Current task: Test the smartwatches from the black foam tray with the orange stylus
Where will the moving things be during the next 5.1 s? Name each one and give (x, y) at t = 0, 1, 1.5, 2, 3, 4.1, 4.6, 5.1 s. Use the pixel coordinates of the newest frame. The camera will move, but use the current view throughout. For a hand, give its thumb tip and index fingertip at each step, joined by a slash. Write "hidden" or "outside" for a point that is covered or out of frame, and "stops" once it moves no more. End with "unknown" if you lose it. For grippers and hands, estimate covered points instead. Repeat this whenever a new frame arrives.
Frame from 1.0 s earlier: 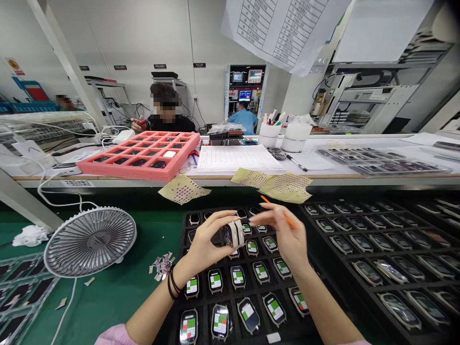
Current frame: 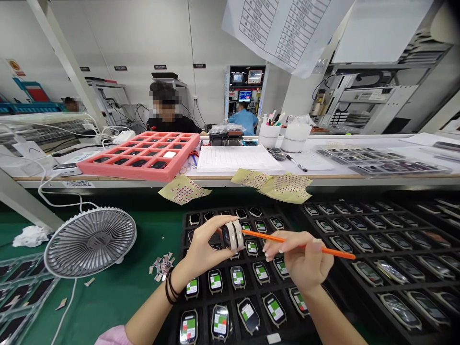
orange stylus: (299, 244) (302, 249) (304, 260) (302, 259) (297, 256) (263, 233) stops
silver smartwatch: (229, 237) (230, 238) (229, 237) (228, 234) (232, 238) (238, 229) stops
silver smartwatch: (239, 234) (239, 236) (239, 234) (238, 231) (242, 235) (247, 223) (243, 224) (241, 222)
right hand: (314, 240)/(283, 252) (322, 246)/(287, 259) (315, 258)/(277, 263) unknown

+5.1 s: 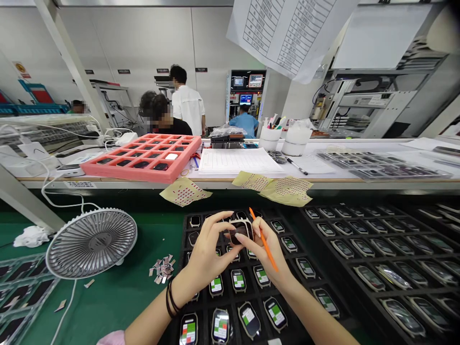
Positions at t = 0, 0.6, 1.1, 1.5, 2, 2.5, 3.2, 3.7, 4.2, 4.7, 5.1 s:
orange stylus: (264, 239) (264, 237) (253, 228) (235, 227) (254, 217) (266, 223) (258, 226) (251, 231) (265, 216) (262, 218) (261, 218)
silver smartwatch: (243, 224) (221, 219) (216, 224) (215, 233) (214, 233) (212, 235) hidden hidden hidden hidden hidden
silver smartwatch: (247, 231) (247, 231) (247, 231) (247, 231) (247, 231) (246, 232) (234, 225) (220, 228) (223, 214) stops
silver smartwatch: (262, 229) (262, 229) (262, 229) (262, 229) (262, 230) (261, 230) (248, 228) (234, 229) (243, 214) stops
left hand: (237, 241)/(236, 232) (226, 229)/(216, 210) (218, 234)/(220, 219) (219, 244)/(220, 230) (217, 240)/(218, 231) (245, 238)/(247, 229) (239, 229)/(233, 218) (220, 222)/(223, 220) (225, 209)/(226, 202) (225, 214)/(226, 206) (227, 214)/(227, 207)
right hand: (240, 235)/(259, 237) (248, 226)/(258, 236) (238, 221)/(250, 228) (229, 228)/(235, 229) (247, 219)/(249, 221) (263, 224)/(260, 224) (247, 219)/(243, 220) (236, 230)/(236, 223) (248, 211)/(244, 204) (246, 215)/(243, 207) (245, 215)/(242, 209)

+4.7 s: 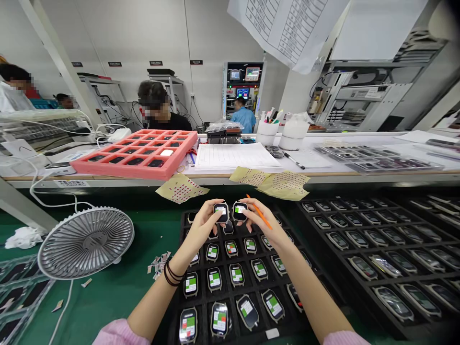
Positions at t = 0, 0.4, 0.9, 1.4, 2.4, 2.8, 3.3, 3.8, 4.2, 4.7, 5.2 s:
orange stylus: (259, 213) (259, 213) (260, 213) (250, 220) (251, 215) (251, 214) (250, 214) (250, 214) (250, 214) (244, 218) (247, 213)
silver smartwatch: (240, 212) (238, 213) (240, 215) (237, 224) (239, 215) (239, 213) (240, 210) (238, 212) (238, 212) stops
left hand: (222, 210)/(223, 202) (224, 210)/(224, 204) (224, 211)/(226, 205) (230, 215)/(231, 210) (230, 219)/(230, 207) (230, 217)/(230, 208) (230, 219)/(229, 206) (227, 211)/(228, 212) (231, 221)/(229, 208) (229, 215)/(231, 210) (231, 220)/(230, 205)
right hand: (243, 210)/(240, 203) (242, 211)/(239, 204) (243, 209)/(240, 206) (233, 217)/(231, 216) (235, 227)/(234, 208) (236, 225)/(235, 206) (238, 217)/(236, 201) (238, 216)/(234, 201) (238, 215)/(234, 202) (231, 219)/(228, 209) (236, 214)/(233, 206)

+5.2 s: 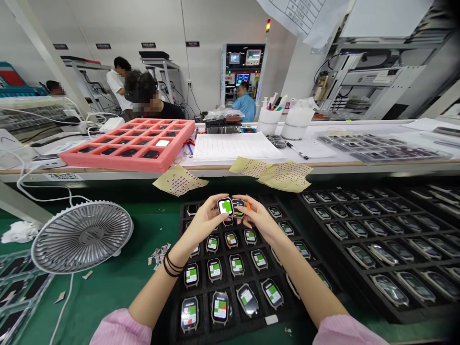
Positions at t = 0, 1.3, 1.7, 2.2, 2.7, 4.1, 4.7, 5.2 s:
left hand: (231, 213)/(230, 197) (225, 203)/(226, 201) (223, 201)/(226, 200) (227, 208)/(226, 198) (226, 207)/(227, 198) (228, 207)/(229, 200) (224, 205)/(228, 199) (225, 205)/(228, 199)

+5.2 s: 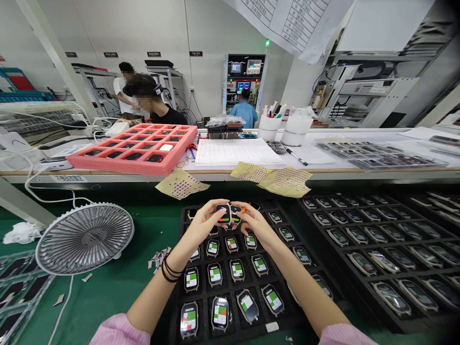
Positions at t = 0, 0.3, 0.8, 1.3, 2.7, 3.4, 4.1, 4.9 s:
right hand: (236, 212)/(231, 204) (236, 212)/(231, 204) (236, 211)/(231, 204) (237, 209)/(232, 204) (238, 208)/(233, 208) (233, 218)/(233, 206) (235, 214)/(233, 202) (243, 204)/(235, 202)

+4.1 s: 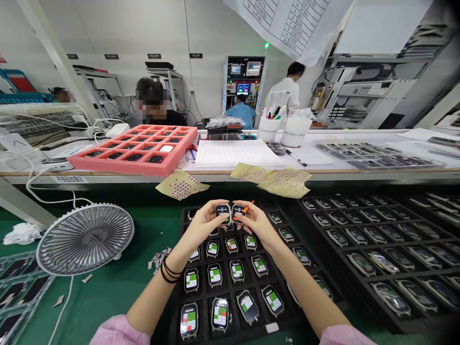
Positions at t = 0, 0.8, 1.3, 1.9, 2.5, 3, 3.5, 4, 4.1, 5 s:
silver smartwatch: (223, 214) (223, 214) (224, 215) (237, 228) (230, 219) (229, 217) (228, 217) (228, 217) (227, 215) (229, 225)
silver smartwatch: (239, 213) (240, 214) (238, 213) (236, 212) (242, 217) (240, 212) (240, 212) (240, 213) (240, 213) (238, 223)
left hand: (229, 213)/(229, 203) (228, 212)/(229, 204) (226, 210)/(229, 204) (243, 223)/(244, 217) (232, 214)/(236, 207) (234, 214)/(235, 206) (230, 213)/(233, 205) (233, 219)/(233, 205) (236, 225)/(232, 204) (234, 230)/(242, 214)
right hand: (235, 214)/(233, 203) (243, 205)/(235, 203) (237, 212)/(234, 201) (236, 214)/(231, 206) (240, 206)/(235, 207) (239, 209)/(235, 201) (239, 210)/(234, 201) (240, 209)/(235, 202) (241, 208)/(235, 202) (236, 217)/(229, 207)

